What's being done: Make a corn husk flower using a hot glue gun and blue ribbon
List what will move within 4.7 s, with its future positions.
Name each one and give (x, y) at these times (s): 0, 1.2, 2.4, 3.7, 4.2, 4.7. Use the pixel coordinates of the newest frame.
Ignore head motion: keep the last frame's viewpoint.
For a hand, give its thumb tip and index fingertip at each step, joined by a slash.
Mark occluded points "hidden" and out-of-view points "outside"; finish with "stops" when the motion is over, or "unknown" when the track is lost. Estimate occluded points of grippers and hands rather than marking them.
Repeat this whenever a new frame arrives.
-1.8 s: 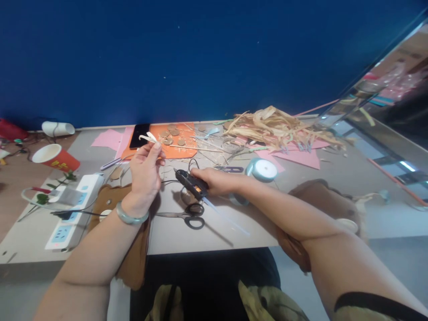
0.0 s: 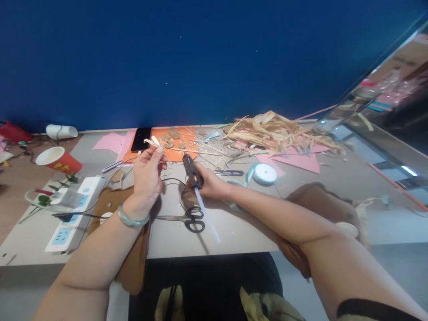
black hot glue gun: (192, 172) (209, 150) (224, 143) (233, 144) stops
corn husk flower: (154, 144) (191, 163) (189, 161) (193, 165) stops
left hand: (164, 147)/(160, 152) (194, 172)/(191, 176) (194, 166)/(191, 170) (198, 174)/(194, 177) (197, 176)/(191, 177) (195, 174)/(195, 176)
right hand: (190, 191)/(191, 177) (195, 174)/(205, 170) (198, 163)/(212, 159) (203, 160)/(216, 164) (202, 164)/(217, 163) (204, 166)/(218, 163)

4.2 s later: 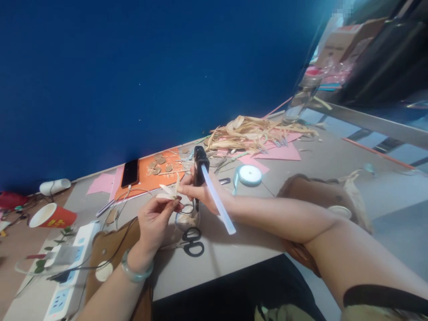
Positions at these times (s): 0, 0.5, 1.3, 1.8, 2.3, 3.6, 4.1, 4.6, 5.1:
left hand: (178, 200)/(174, 202) (176, 199)/(177, 200) (176, 200)/(176, 203) (178, 199)/(176, 200) (176, 198)/(176, 198) (174, 197)/(162, 182) (174, 197)/(174, 198) stops
right hand: (176, 189)/(191, 183) (177, 191)/(191, 183) (177, 187)/(189, 185) (175, 190)/(189, 188) (178, 183)/(191, 183) (178, 189)/(193, 192) (178, 189)/(191, 191) stops

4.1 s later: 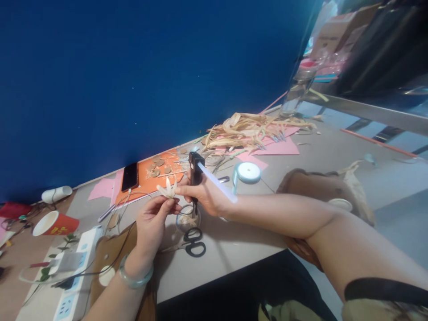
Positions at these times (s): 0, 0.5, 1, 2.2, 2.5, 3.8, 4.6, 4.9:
black hot glue gun: (196, 166) (197, 166) (196, 167) (183, 185) (182, 186) (182, 189) (194, 165) (193, 166)
corn husk flower: (168, 190) (168, 190) (168, 191) (146, 182) (148, 183) (152, 184) (168, 192) (170, 193)
left hand: (173, 199)/(172, 200) (172, 199)/(172, 199) (173, 200)/(171, 198) (153, 189)/(154, 194) (155, 191)/(155, 195) (157, 193)/(157, 198) (174, 200)/(172, 207) (176, 201)/(173, 206)
right hand: (175, 191)/(188, 192) (175, 192)/(188, 194) (175, 192)/(187, 193) (177, 201)/(177, 200) (176, 201)/(171, 193) (178, 203)/(176, 201) (176, 191)/(182, 186) (175, 193)/(182, 191)

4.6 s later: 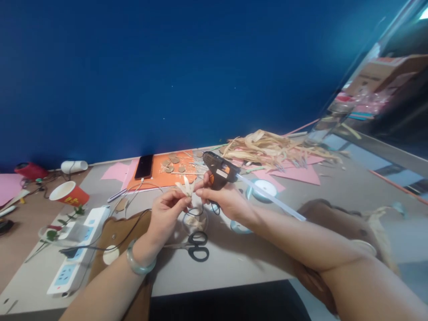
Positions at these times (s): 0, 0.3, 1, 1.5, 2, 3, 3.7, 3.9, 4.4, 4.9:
corn husk flower: (188, 189) (190, 190) (188, 193) (187, 195) (187, 196) (187, 196) (186, 195) (186, 195) (187, 194) (178, 185)
left hand: (191, 198)/(188, 205) (193, 200)/(189, 204) (191, 202)/(189, 206) (192, 202)/(189, 205) (191, 202)/(189, 205) (190, 202)/(191, 206) (189, 203)/(191, 205) (189, 203)/(191, 206) (190, 202)/(189, 206) (187, 195)/(184, 196)
right hand: (197, 190)/(203, 187) (197, 192)/(202, 191) (198, 192)/(200, 196) (198, 193)/(201, 195) (198, 194)/(201, 195) (198, 194)/(200, 196) (197, 193)/(201, 194) (197, 194)/(201, 196) (196, 193)/(200, 196) (200, 186)/(201, 190)

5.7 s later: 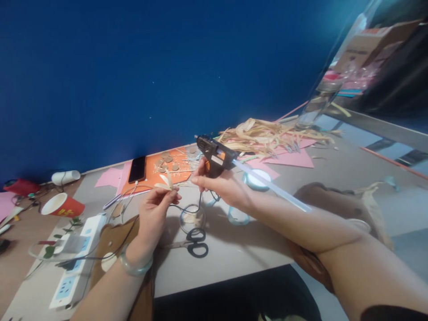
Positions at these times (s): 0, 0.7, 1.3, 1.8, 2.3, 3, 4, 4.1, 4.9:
black hot glue gun: (216, 155) (210, 169) (209, 170) (201, 173) (193, 176) (192, 180) (186, 205) (186, 207) (186, 204)
corn husk flower: (167, 182) (180, 200) (182, 199) (172, 188) (158, 176) (158, 176) (132, 169) stops
left hand: (176, 191)/(173, 193) (182, 204)/(183, 205) (182, 207)/(184, 205) (180, 196)/(179, 196) (168, 185)/(165, 186) (166, 185)/(164, 188) (143, 177)/(140, 179) stops
right hand: (192, 178)/(197, 174) (187, 195)/(188, 189) (192, 192)/(190, 193) unknown

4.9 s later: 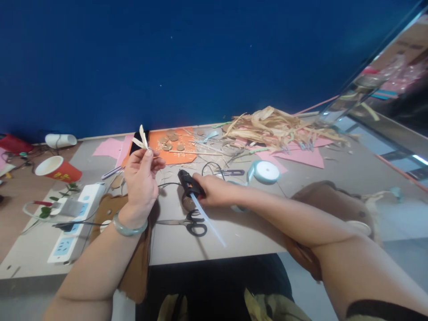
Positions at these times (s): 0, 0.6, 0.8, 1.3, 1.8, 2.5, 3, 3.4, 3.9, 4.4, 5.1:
black hot glue gun: (191, 185) (188, 186) (188, 186) (188, 185) (187, 188) (215, 146) (218, 146) (220, 146) (222, 147) (219, 151) (211, 157)
corn husk flower: (142, 139) (142, 139) (143, 139) (142, 139) (143, 139) (175, 154) (191, 165) (191, 164) (191, 164) (190, 163) (178, 158)
left hand: (152, 150)/(149, 152) (153, 150)/(150, 152) (153, 150)/(149, 152) (153, 150)/(150, 152) (153, 150)/(150, 152) (181, 164)/(177, 167) (194, 174)/(191, 176) (194, 174)/(190, 177) (194, 173)/(191, 179) (193, 172)/(189, 175) (186, 167)/(180, 169)
right hand: (199, 200)/(194, 187) (199, 202)/(195, 188) (200, 201)/(195, 189) (194, 205)/(194, 190) (197, 203)/(194, 191) (198, 172)/(207, 164) (197, 174)/(207, 165) (195, 171)/(208, 164) (194, 171)/(206, 166) (194, 173)/(202, 168) (187, 183)/(200, 171)

